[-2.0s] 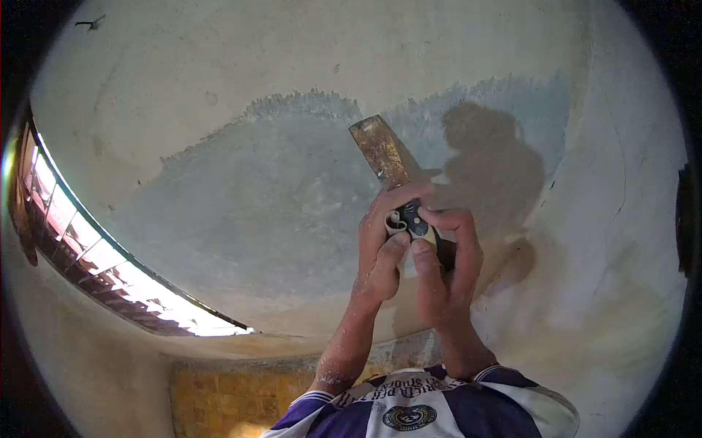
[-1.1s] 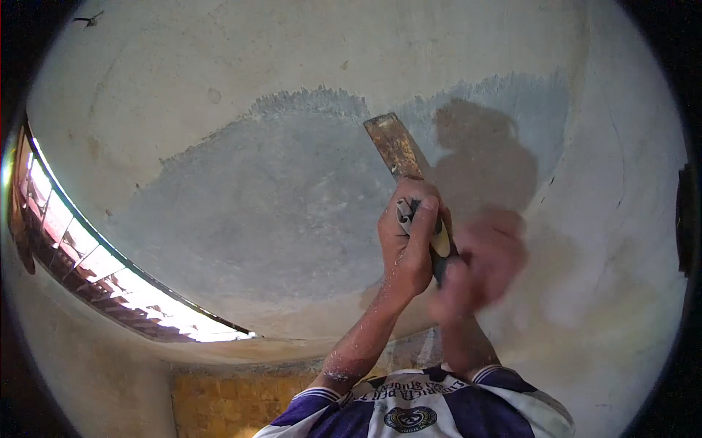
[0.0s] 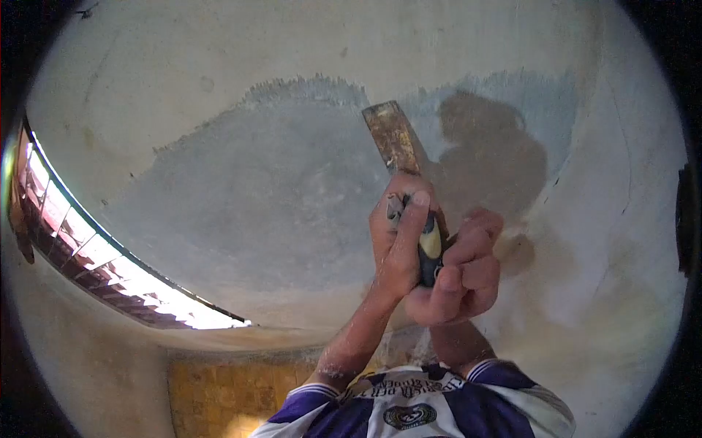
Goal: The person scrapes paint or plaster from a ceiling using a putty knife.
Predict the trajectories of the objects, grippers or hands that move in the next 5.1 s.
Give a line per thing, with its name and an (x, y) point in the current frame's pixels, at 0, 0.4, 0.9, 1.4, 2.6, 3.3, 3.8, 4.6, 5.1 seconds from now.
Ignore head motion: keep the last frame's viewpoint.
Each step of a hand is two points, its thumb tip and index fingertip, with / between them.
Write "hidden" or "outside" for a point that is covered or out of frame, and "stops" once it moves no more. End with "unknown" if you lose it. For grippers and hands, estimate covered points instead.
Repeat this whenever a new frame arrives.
rusty putty knife with black and yellow handle: (409, 184) (413, 180) (427, 161) (469, 170) (502, 153) (479, 125) (482, 122) (483, 115) (481, 115)
rolled piece of gray sandpaper: (394, 209) (400, 204) (409, 183) (445, 199) (377, 216) (384, 207) (421, 196) (442, 201) (444, 198)
left hand: (421, 201)/(430, 211) (419, 184)/(432, 183) (429, 166)/(445, 149) (470, 190)/(460, 132) (389, 207)/(384, 215) (412, 202)/(391, 190) (443, 201)/(423, 175) (460, 213)/(432, 153) (458, 214)/(427, 148)
right hand: (428, 266)/(446, 260) (435, 251)/(452, 224) (521, 269)/(478, 261) (566, 221)/(532, 219) (614, 219)/(570, 206) (603, 180)/(554, 174) (611, 188)/(559, 163) (617, 188)/(557, 158) (607, 180)/(554, 156)

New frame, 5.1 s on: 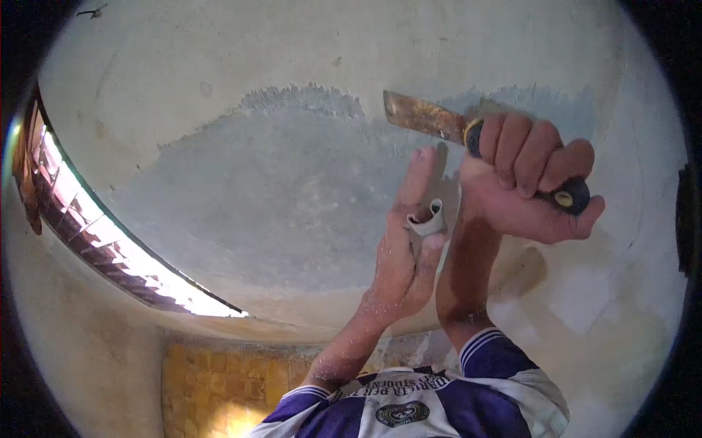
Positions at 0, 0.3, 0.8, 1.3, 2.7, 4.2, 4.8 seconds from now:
rusty putty knife with black and yellow handle: (472, 136) (419, 136) (470, 135) (465, 134) (511, 152) (458, 131) (501, 148)
rolled piece of gray sandpaper: (427, 220) (427, 216) (430, 220) (422, 220) (415, 223) stops
left hand: (439, 238)/(416, 166) (433, 233)/(413, 168) (433, 235)/(417, 165) (436, 234)/(405, 163) (424, 237)/(409, 177) (422, 240)/(406, 183) (420, 237)/(403, 178)
right hand: (608, 219)/(549, 187) (569, 168)/(514, 164) (620, 234)/(561, 200) (610, 222)/(546, 181) (634, 217)/(592, 171) (614, 219)/(545, 182) (637, 258)/(576, 229)

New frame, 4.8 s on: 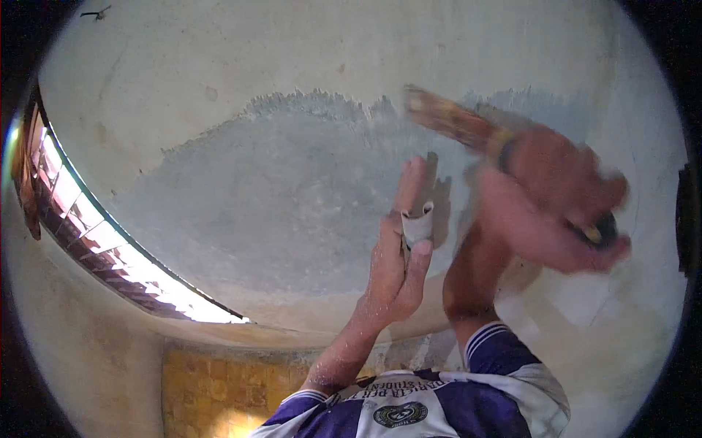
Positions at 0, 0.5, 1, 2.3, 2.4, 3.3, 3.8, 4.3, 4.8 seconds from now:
rusty putty knife with black and yellow handle: (500, 149) (475, 140) (497, 146) (462, 129) (526, 152) (422, 129) (523, 142) (536, 138) (499, 124)
rolled piece of gray sandpaper: (417, 226) (407, 226) (414, 221) (415, 224) (416, 232) (372, 229) (402, 233) (413, 237) (420, 236)
left hand: (424, 237)/(406, 180) (412, 239)/(398, 187) (421, 235)/(407, 188) (421, 243)/(411, 193) (423, 246)/(409, 193) (382, 250)/(372, 209) (409, 247)/(394, 196) (424, 256)/(412, 214) (429, 250)/(420, 222)
right hand: (633, 247)/(573, 222) (616, 246)/(561, 203) (633, 255)/(583, 231) (624, 226)/(560, 187) (630, 246)/(584, 214) (581, 191)/(500, 169) (638, 240)/(590, 206) (640, 232)/(608, 210) (633, 229)/(593, 203)

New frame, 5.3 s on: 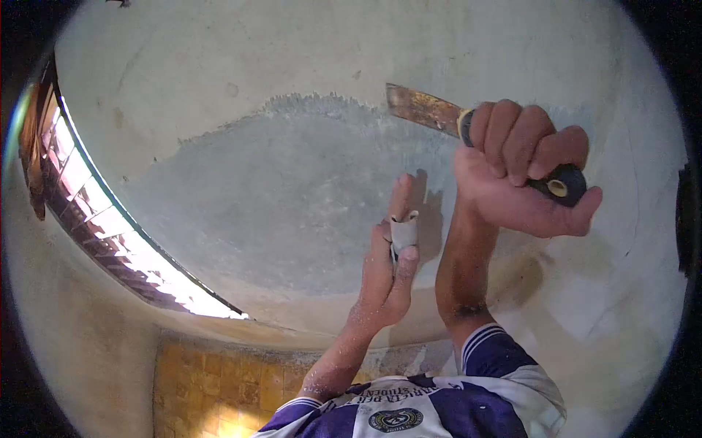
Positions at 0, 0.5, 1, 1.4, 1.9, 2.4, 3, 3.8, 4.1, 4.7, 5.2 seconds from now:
rusty putty knife with black and yellow handle: (465, 127) (505, 133) (524, 152) (520, 145) (507, 133) (503, 143) (511, 144) (506, 142) (519, 148) (528, 161) (539, 160)
rolled piece of gray sandpaper: (404, 233) (426, 232) (416, 231) (449, 229) (450, 228) (433, 225) (462, 229) (452, 228) (461, 231) (433, 232) (448, 223)
left hand: (410, 247)/(401, 205) (432, 244)/(424, 200) (421, 244)/(408, 196) (452, 244)/(441, 197) (453, 241)/(447, 198) (440, 237)/(422, 185) (468, 242)/(454, 181) (459, 244)/(446, 200) (464, 242)/(452, 190) (435, 241)/(422, 194) (451, 238)/(439, 191)
right hand: (611, 214)/(549, 179) (620, 219)/(570, 183) (627, 214)/(599, 185) (628, 228)/(591, 202) (616, 193)/(571, 173) (612, 214)/(567, 186) (625, 230)/(585, 199) (620, 225)/(576, 199) (623, 232)/(584, 201) (620, 260)/(583, 221) (625, 220)/(584, 195)

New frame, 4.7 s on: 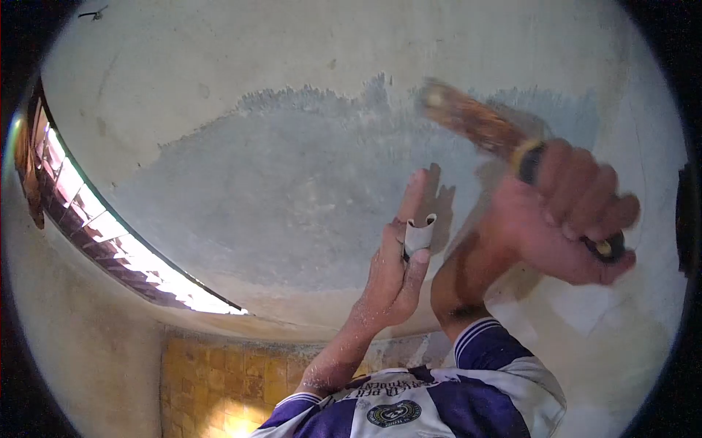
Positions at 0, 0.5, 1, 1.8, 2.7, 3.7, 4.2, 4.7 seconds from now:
rusty putty knife with black and yellow handle: (525, 159) (539, 158) (539, 142) (516, 144) (521, 143) (494, 133) (511, 145) (538, 150)
rolled piece of gray sandpaper: (419, 235) (436, 226) (457, 234) (470, 234) (509, 216) (479, 202) (448, 205) (455, 202)
left hand: (420, 245)/(407, 193) (439, 242)/(426, 189) (465, 254)/(451, 199) (484, 248)/(454, 170) (531, 233)/(498, 136) (486, 224)/(447, 154) (462, 216)/(426, 140) (468, 225)/(439, 156)
right hand: (627, 278)/(588, 234) (637, 233)/(591, 203) (653, 237)/(610, 210) (641, 244)/(591, 213) (627, 238)/(582, 196) (614, 209)/(559, 187) (618, 233)/(568, 210) (638, 246)/(597, 211)

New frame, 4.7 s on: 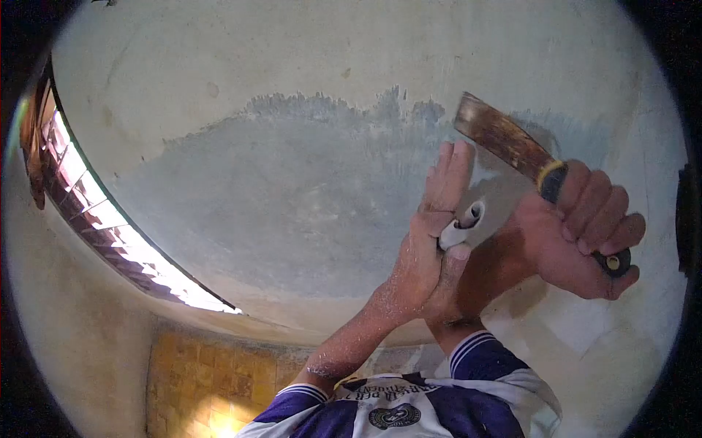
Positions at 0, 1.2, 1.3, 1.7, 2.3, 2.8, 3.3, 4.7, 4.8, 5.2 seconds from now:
rusty putty knife with black and yellow handle: (548, 178) (464, 139) (526, 168) (460, 139) (524, 155) (524, 144) (502, 143) (533, 169) (502, 150) (531, 177)
rolled piece of gray sandpaper: (461, 226) (471, 221) (463, 229) (461, 222) (479, 225) (496, 223) (484, 223) (477, 225) (477, 218) (466, 229)
left hand: (472, 250)/(448, 177) (492, 263)/(475, 163) (484, 257)/(468, 149) (482, 253)/(460, 156) (491, 245)/(469, 161) (511, 247)/(487, 155) (500, 239)/(481, 185) (498, 256)/(483, 155) (502, 247)/(482, 149) (482, 245)/(457, 161)
right hand: (638, 281)/(601, 246) (606, 206)/(544, 182) (627, 258)/(582, 224) (604, 230)/(558, 202) (637, 260)/(595, 221) (643, 261)/(605, 220) (619, 206)/(573, 172) (638, 280)/(606, 245) (625, 247)/(579, 207) (621, 263)/(576, 209)

